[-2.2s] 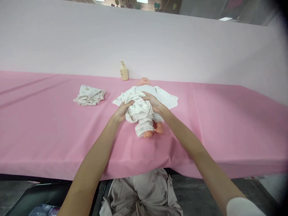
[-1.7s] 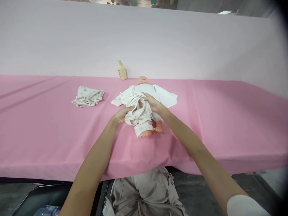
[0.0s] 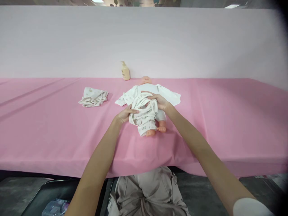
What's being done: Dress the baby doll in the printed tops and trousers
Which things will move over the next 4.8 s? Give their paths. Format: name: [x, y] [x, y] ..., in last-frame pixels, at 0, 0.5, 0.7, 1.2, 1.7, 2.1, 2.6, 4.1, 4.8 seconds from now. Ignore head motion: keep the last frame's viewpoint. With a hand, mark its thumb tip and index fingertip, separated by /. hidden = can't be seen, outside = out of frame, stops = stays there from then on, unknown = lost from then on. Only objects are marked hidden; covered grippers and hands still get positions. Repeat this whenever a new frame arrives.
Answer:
white printed baby trousers: [144, 112] [145, 112] [145, 113] [145, 113] [140, 114] [145, 114] [139, 110] [149, 113] [154, 118]
left hand: [139, 112]/[142, 106] [143, 113]/[145, 105] [145, 116]/[144, 111] [143, 107]/[144, 104] [141, 105]/[140, 101] [144, 110]/[140, 108] [130, 99]/[130, 95] [146, 109]/[147, 110] [154, 106]/[155, 110]
right hand: [148, 99]/[141, 93] [147, 91]/[144, 96] [161, 93]/[157, 91] [155, 102]/[150, 95] [150, 104]/[147, 100] [148, 98]/[145, 90] [154, 103]/[145, 102] [150, 99]/[148, 96] [156, 99]/[158, 102]

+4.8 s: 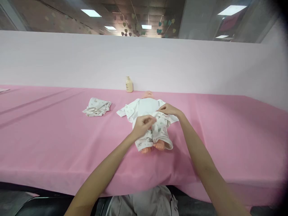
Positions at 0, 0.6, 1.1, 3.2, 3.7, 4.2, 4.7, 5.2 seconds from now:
white printed baby trousers: [155, 131] [155, 133] [152, 133] hidden hidden [150, 129] [150, 126] [149, 125]
left hand: [155, 119]/[155, 123] [151, 123]/[151, 125] [149, 120]/[143, 124] unknown
right hand: [157, 112]/[158, 115] [155, 119]/[154, 118] [152, 115]/[158, 114] unknown

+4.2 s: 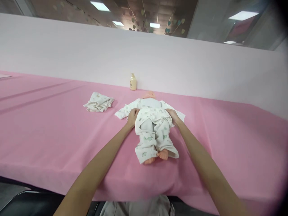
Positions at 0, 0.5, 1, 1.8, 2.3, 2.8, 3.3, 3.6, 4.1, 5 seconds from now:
white printed baby trousers: [154, 131] [154, 125] [152, 123] [152, 122] [152, 123] stops
left hand: [139, 109]/[139, 113] [140, 107]/[139, 106] [139, 103]/[138, 104] [136, 105]/[138, 106] [137, 105]/[132, 103] [129, 105]/[128, 103] [156, 113]/[164, 112] [157, 115]/[165, 116] [158, 112]/[159, 110] [147, 102]/[151, 96]
right hand: [164, 111]/[163, 112] [164, 110]/[164, 109] [163, 105]/[163, 106] [163, 106]/[161, 106] [161, 106]/[163, 103] [169, 106]/[170, 105] [171, 108]/[172, 106] [165, 97]/[164, 96] [156, 105]/[157, 104] [156, 104]/[160, 105]

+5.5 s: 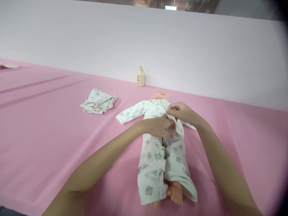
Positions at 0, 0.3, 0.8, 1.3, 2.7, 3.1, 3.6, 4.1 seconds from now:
left hand: [174, 137]/[174, 131] [164, 115]/[167, 118] [155, 116]/[156, 117] [161, 110]/[162, 109] [161, 97]/[163, 95] [161, 99]/[163, 97] [160, 100]/[163, 98] [158, 100]/[162, 98]
right hand: [169, 112]/[172, 116] [166, 121]/[165, 126] [162, 102]/[162, 101] [168, 101]/[164, 99] [165, 99]/[164, 94] [167, 98]/[166, 94] [168, 98]/[165, 95] [165, 100]/[163, 93]

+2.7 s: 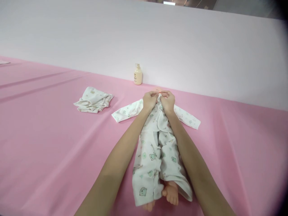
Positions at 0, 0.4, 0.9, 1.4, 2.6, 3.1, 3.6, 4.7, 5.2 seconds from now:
left hand: [157, 95]/[160, 93] [158, 98]/[160, 96] [157, 98]/[160, 96] [155, 98]/[159, 97] [156, 98]/[158, 96] [155, 98]/[158, 96] [156, 99]/[158, 96] [157, 103]/[158, 107] [163, 102]/[162, 101]
right hand: [162, 98]/[161, 93] [164, 97]/[163, 93] [165, 96]/[162, 94] [162, 98]/[159, 92] [159, 99]/[159, 93] [160, 99]/[161, 95] [159, 97]/[158, 96] [165, 103]/[161, 98] [166, 101]/[161, 97]

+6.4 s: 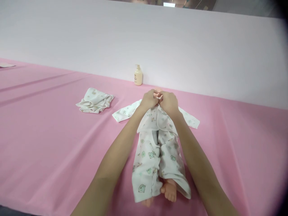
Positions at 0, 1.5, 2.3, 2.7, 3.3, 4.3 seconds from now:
left hand: [158, 102]/[158, 94] [154, 108]/[156, 110] [157, 113]/[157, 114] [160, 113]/[161, 112] [161, 108]/[163, 107] [161, 107]/[162, 102]
right hand: [162, 101]/[157, 98] [161, 102]/[157, 102] [162, 110]/[159, 108] [161, 110]/[161, 109] [167, 107]/[161, 101] [166, 109]/[160, 98]

